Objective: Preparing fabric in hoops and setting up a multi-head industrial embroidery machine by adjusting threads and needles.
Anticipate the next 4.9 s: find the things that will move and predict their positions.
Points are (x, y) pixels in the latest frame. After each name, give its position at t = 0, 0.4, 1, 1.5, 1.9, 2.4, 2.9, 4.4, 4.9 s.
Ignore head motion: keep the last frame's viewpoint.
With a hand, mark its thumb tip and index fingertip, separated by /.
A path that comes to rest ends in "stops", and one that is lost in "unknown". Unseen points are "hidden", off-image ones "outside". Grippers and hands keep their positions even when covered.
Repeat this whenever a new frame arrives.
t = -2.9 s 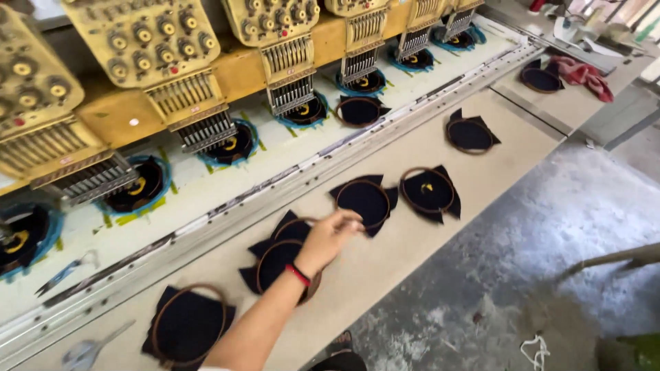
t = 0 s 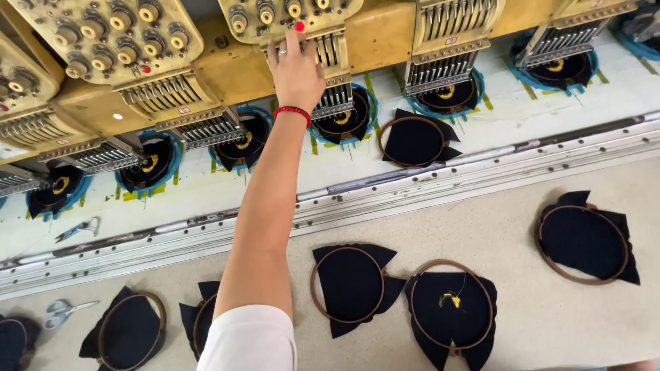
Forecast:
thin embroidery thread: hidden hidden (333, 95) (339, 108) (342, 127) (348, 161) (342, 128) (344, 113) (337, 120)
left hand: (318, 63)/(312, 48) (330, 89)/(331, 80) (331, 92)/(334, 101) (335, 109)/(337, 116) (345, 147)/(345, 145) (345, 166)/(352, 162) (337, 129)/(341, 128) (339, 118)/(341, 120) (344, 123)/(342, 131)

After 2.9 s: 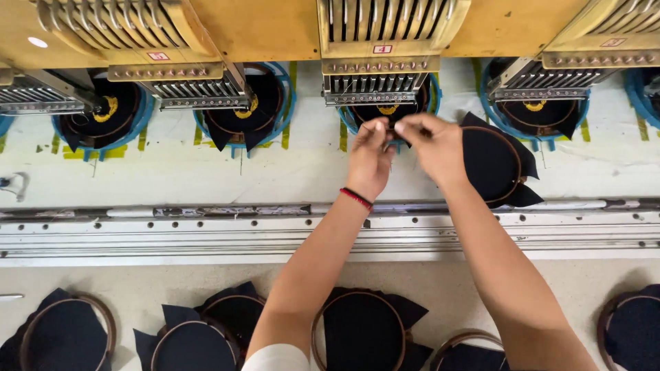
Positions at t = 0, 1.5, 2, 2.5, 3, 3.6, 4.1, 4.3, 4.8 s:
thin embroidery thread: (392, 126) (399, 105) (389, 114) (389, 123) (388, 119) stops
left hand: (383, 124)/(388, 123) (388, 108)/(390, 112) (393, 117)/(388, 128) (370, 123)/(381, 120) (378, 125)/(389, 113) (377, 125)/(387, 113) (383, 124)/(382, 122) (384, 125)/(382, 123) (382, 112)/(382, 117)
right hand: (398, 126)/(398, 123) (405, 101)/(403, 105) (406, 115)/(389, 108) (398, 126)/(398, 126) (394, 118)/(392, 116) stops

